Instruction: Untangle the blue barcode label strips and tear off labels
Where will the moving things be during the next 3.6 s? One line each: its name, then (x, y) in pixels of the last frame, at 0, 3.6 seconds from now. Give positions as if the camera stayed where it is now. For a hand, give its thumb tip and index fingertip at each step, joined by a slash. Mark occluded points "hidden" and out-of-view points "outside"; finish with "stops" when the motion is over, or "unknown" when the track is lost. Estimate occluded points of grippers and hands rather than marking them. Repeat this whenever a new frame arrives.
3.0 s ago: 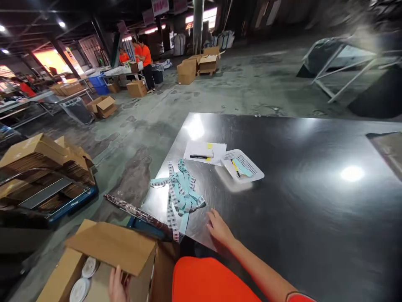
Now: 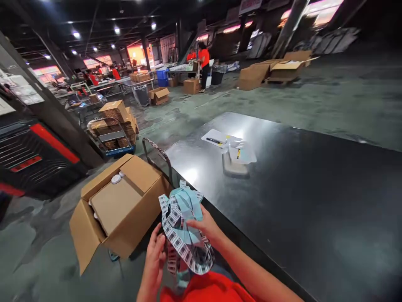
left hand: (164, 234)/(161, 223) outside/(366, 289)

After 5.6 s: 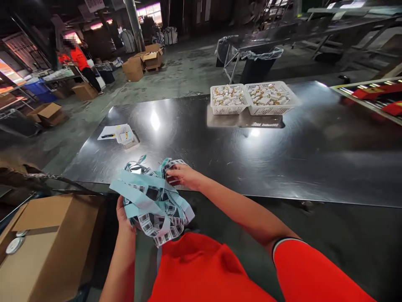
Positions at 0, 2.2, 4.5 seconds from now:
blue barcode label strips: (154, 201) (161, 194) (208, 178)
left hand: (125, 192)/(132, 185) (148, 179)/(150, 172) (126, 169)/(132, 168)
right hand: (164, 173)/(167, 172) (170, 171)/(169, 161) (238, 156)/(234, 151)

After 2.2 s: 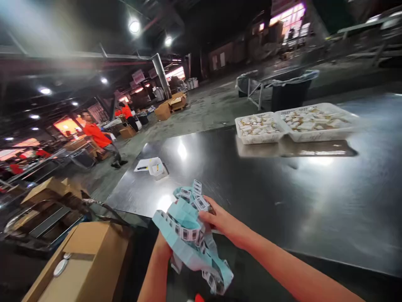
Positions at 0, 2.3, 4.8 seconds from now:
blue barcode label strips: (190, 233) (241, 221) (298, 262)
left hand: (176, 215)/(178, 207) (157, 202)/(162, 202) unknown
right hand: (197, 208)/(196, 197) (276, 197)/(270, 190) (297, 248)/(283, 233)

